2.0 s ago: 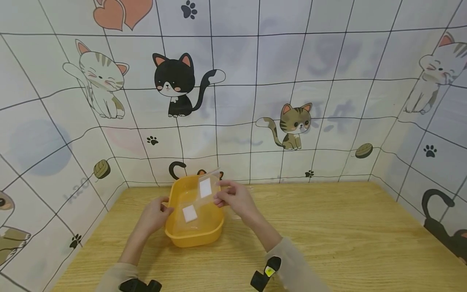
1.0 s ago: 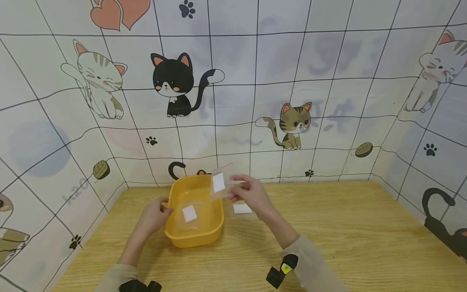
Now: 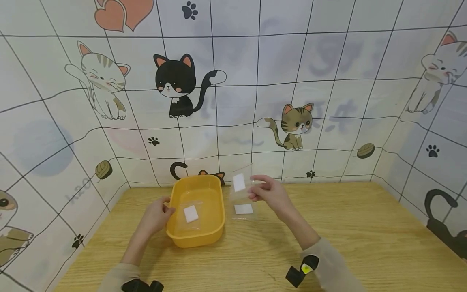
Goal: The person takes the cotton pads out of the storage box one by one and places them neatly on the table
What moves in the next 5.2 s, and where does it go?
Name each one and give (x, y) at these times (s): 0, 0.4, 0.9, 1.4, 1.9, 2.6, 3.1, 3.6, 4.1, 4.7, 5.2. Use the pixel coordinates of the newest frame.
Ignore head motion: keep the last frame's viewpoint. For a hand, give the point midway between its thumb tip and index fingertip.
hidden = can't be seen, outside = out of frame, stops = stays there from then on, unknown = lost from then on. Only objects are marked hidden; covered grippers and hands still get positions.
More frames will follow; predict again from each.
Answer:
white cotton pad in clear bag: (239, 182) (244, 182) (251, 182) (258, 185) (265, 190) (269, 196) (269, 198) (269, 200) stops
right hand: (254, 183) (259, 183) (267, 184) (273, 186) (279, 189) (283, 195) (283, 199) (284, 202) (286, 204) stops

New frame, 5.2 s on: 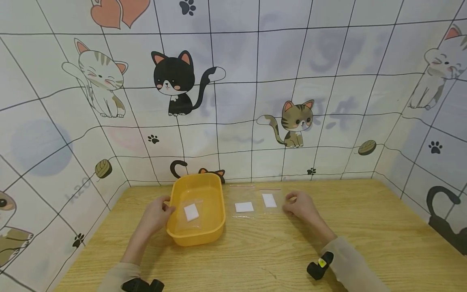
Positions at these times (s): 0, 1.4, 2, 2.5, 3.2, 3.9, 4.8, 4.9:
right hand: (289, 204) (279, 190) (269, 187) (256, 185) (238, 181) (217, 185) (204, 200) (204, 201)

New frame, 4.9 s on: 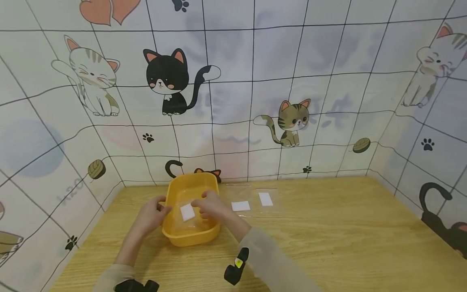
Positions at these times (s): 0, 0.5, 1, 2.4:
white cotton pad in clear bag: (187, 212) (187, 211) (187, 210) (262, 182)
right hand: (199, 201) (197, 207) (195, 213) (274, 176)

